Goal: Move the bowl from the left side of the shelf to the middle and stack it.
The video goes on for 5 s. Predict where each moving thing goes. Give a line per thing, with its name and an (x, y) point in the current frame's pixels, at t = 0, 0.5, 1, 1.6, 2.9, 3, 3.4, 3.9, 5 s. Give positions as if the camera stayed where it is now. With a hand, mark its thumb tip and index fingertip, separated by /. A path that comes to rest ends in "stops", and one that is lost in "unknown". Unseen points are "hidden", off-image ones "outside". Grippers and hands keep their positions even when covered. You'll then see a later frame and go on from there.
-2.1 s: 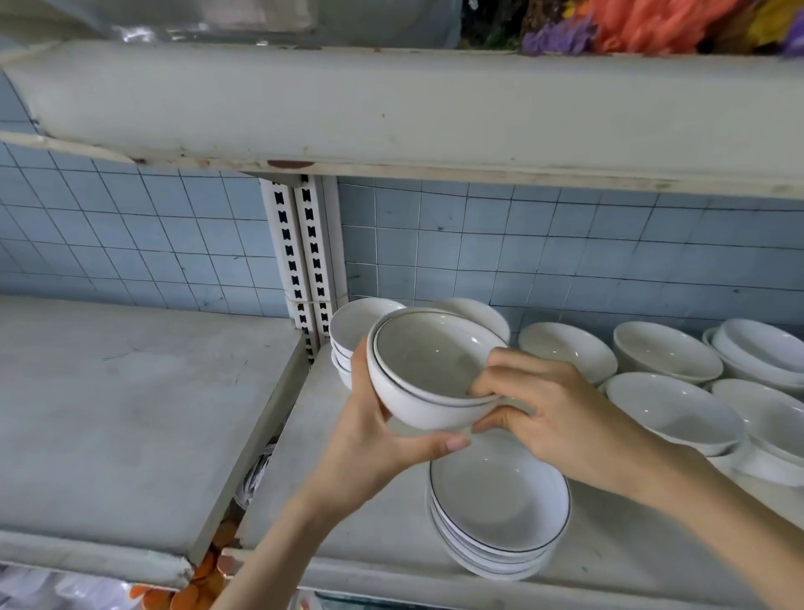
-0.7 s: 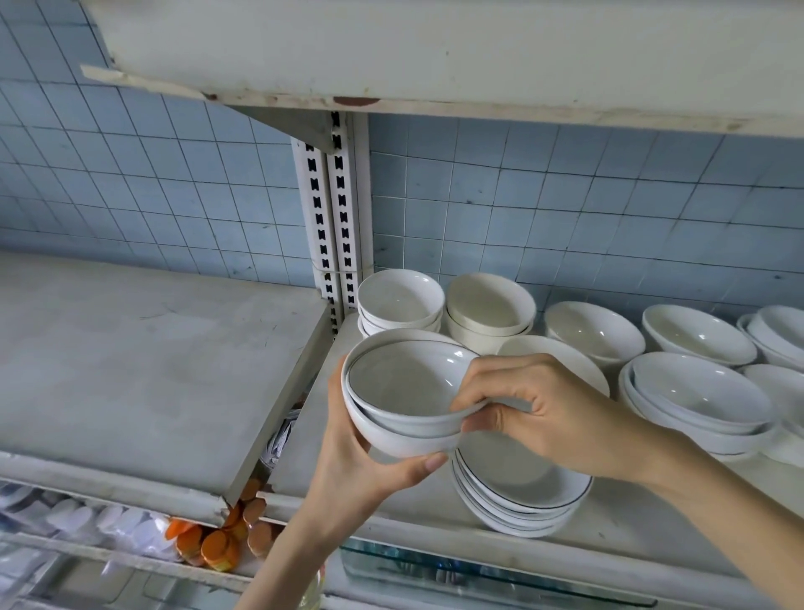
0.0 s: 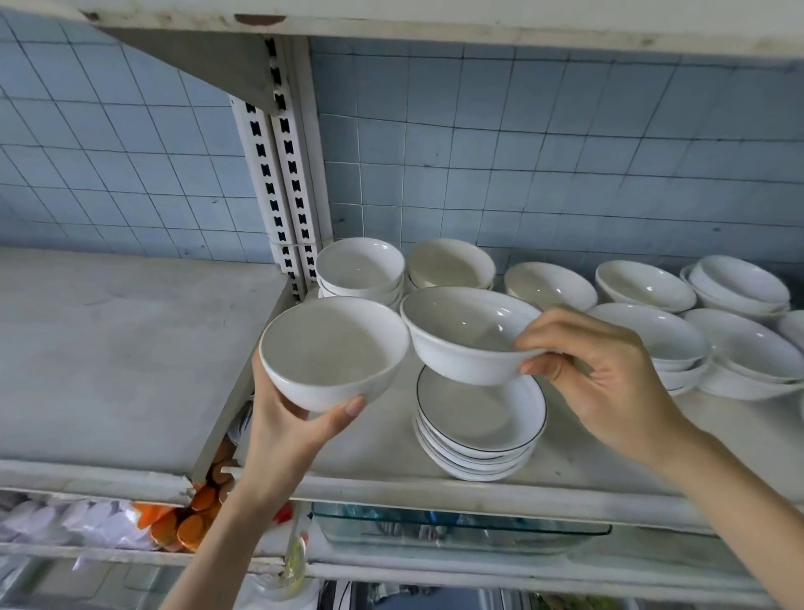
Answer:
white bowl with dark rim: (472, 333) (481, 379) (482, 389) (480, 388) (450, 372) (447, 371) (454, 369) stops
plain white bowl: (333, 353) (322, 347) (331, 344) (341, 342) (324, 320) (328, 317) (333, 303) (387, 275) (364, 212)
stack of dark-rimmed white bowls: (479, 425) (479, 425) (479, 425) (479, 425) (444, 426) (441, 425) (448, 421) stops
left hand: (363, 405)/(307, 323) (351, 395)/(295, 317) (361, 394)/(305, 314) (372, 390)/(320, 313) (355, 361)/(300, 295) (357, 360)/(302, 293) (365, 342)/(302, 279) (413, 324)/(355, 251) (348, 231)/(336, 197)
right hand: (517, 345)/(505, 355) (517, 398)/(503, 414) (515, 419)/(507, 421) (513, 465)/(511, 391) (456, 470)/(477, 374) (452, 466)/(475, 373) (501, 444)/(509, 345) (457, 328)/(462, 243) (377, 234)/(387, 194)

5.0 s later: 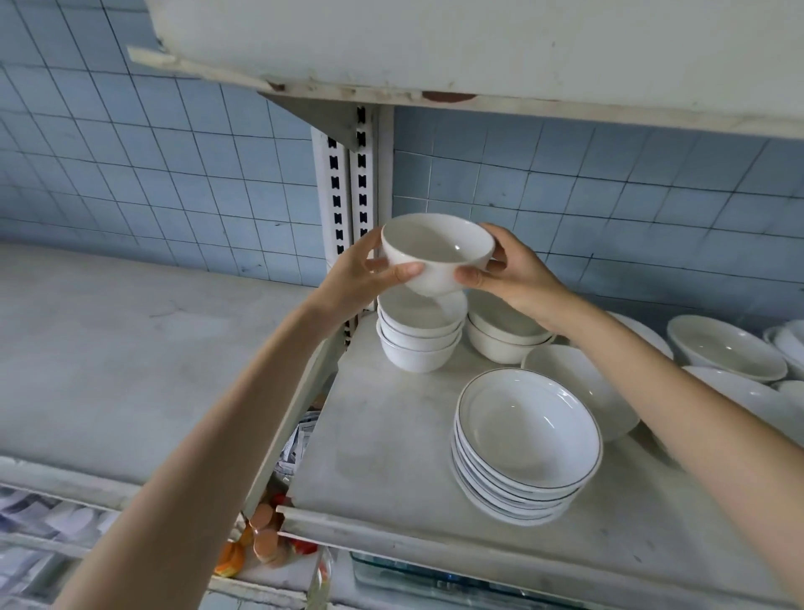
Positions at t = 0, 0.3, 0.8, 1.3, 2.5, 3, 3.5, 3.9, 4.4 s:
plain white bowl: (437, 252) (479, 250) (527, 273) (578, 270) outside outside outside outside outside
left hand: (422, 271)/(409, 234) (458, 262)/(444, 237) (504, 312)/(490, 256) (554, 309)/(548, 237) outside outside outside outside outside
right hand: (451, 276)/(461, 235) (497, 264)/(501, 233) (541, 314)/(564, 249) (587, 321)/(632, 246) outside outside outside outside outside

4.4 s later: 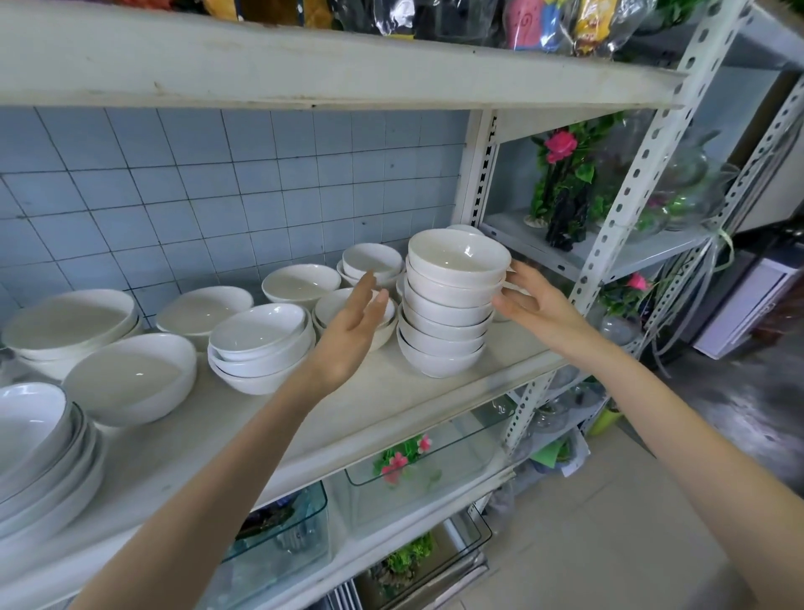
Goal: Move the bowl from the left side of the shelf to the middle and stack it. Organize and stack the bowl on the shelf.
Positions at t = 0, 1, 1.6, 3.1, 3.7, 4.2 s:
small white bowl: (259, 331) (259, 331) (259, 331) (190, 300) (23, 316) outside
left hand: (384, 293)/(374, 268) (282, 413)/(249, 386) (221, 401)/(176, 366) (202, 323)/(162, 294) (47, 339)/outside outside
right hand: (491, 295)/(499, 254) (471, 403)/(478, 358) (306, 363)/(301, 320) (205, 291)/(194, 284) (34, 325)/(41, 259) outside

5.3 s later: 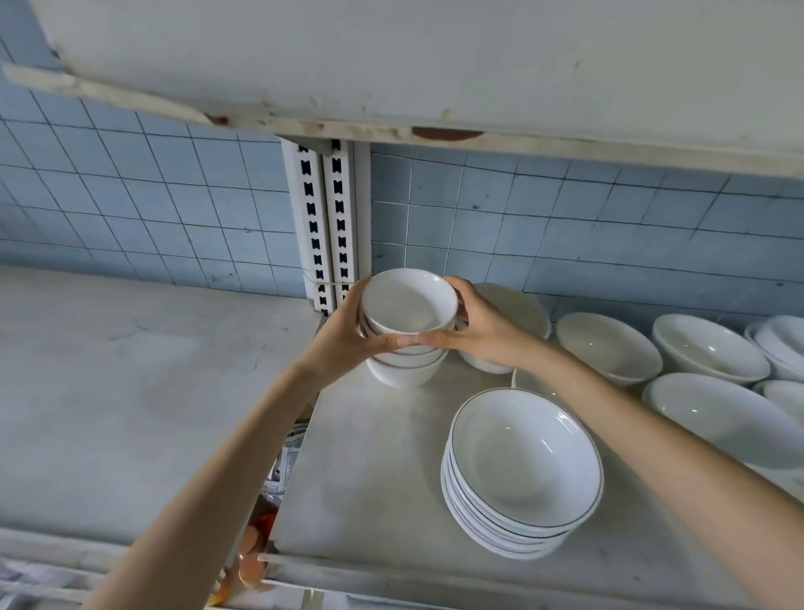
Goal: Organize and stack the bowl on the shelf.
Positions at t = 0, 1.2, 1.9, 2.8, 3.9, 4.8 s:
white bowl with dark rim: (525, 459) (529, 460) (527, 461) (434, 425) stops
stack of dark-rimmed white bowls: (510, 519) (506, 515) (507, 520) (424, 483) stops
cream bowl: (511, 314) (511, 314) (511, 314) (511, 314) (499, 317) (532, 295)
left hand: (415, 340)/(385, 284) (541, 558)/(480, 412) (532, 529)/(475, 415) (451, 496)/(401, 387) (457, 512)/(399, 390) (450, 510)/(401, 392)
right hand: (417, 339)/(429, 285) (572, 525)/(571, 409) (556, 518)/(554, 435) (454, 478)/(468, 400) (491, 357)/(494, 354) (548, 305)/(555, 302)

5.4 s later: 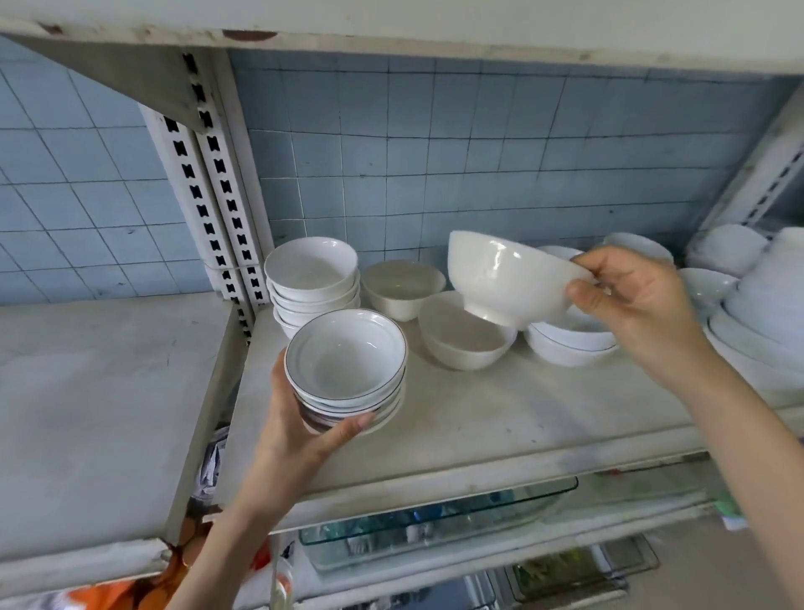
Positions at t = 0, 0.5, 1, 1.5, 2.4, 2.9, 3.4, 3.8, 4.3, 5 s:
stack of dark-rimmed white bowls: (352, 404) (368, 402) (366, 407) (361, 407) (352, 405) stops
cream bowl: (515, 280) (554, 406) (496, 414) (482, 412) (468, 410) (475, 411) (472, 409) (472, 408) (482, 411) (480, 441)
cream bowl: (464, 335) (464, 335) (464, 335) (464, 335) (464, 335) (464, 335) (467, 322) (482, 294) (509, 320) (497, 377)
left hand: (376, 422)/(320, 340) (409, 427)/(324, 340) (396, 426)/(310, 348) (393, 425)/(308, 344) (350, 437)/(271, 382) (438, 436)/(427, 394) (443, 428)/(425, 382) (443, 428)/(425, 379) (449, 423)/(437, 379) (434, 408)/(433, 373)
right hand: (555, 281)/(561, 277) (592, 416)/(586, 410) (525, 432)/(524, 431) (517, 438)/(513, 435) (503, 451)/(492, 440) (510, 353)/(494, 330) (500, 347)/(492, 347) (507, 312)/(511, 311) (550, 355)/(539, 343) (544, 406)/(534, 404)

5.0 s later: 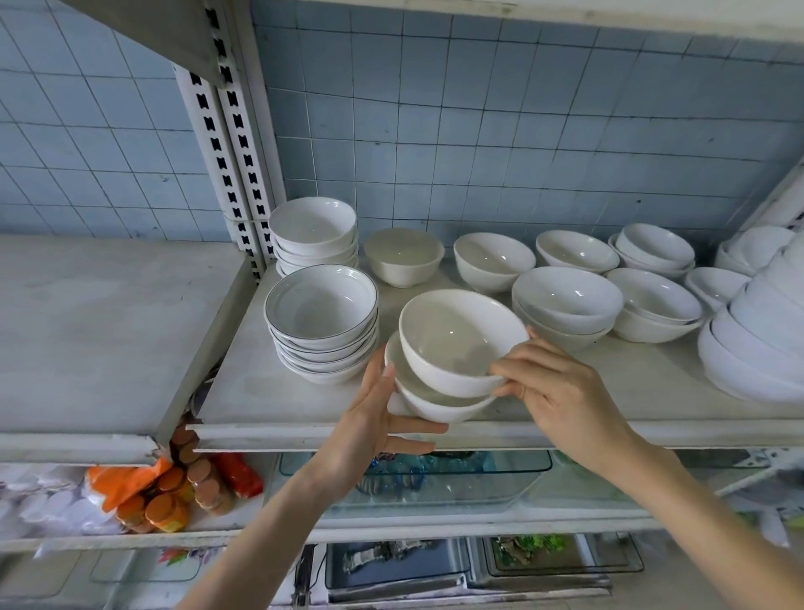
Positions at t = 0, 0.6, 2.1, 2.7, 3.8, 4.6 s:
cream bowl: (462, 342) (447, 355) (446, 328) stops
cream bowl: (403, 257) (403, 257) (403, 257) (410, 262) (462, 247) (455, 309)
left hand: (398, 362)/(406, 333) (396, 361)/(410, 337) (412, 348)/(404, 318) (408, 354)/(391, 326) (468, 394)/(415, 307) (465, 387)/(421, 308)
right hand: (499, 372)/(489, 369) (495, 390)/(471, 387) (423, 263)/(413, 255) (418, 287)/(423, 285) (485, 243)/(486, 231) (479, 339)/(484, 341)

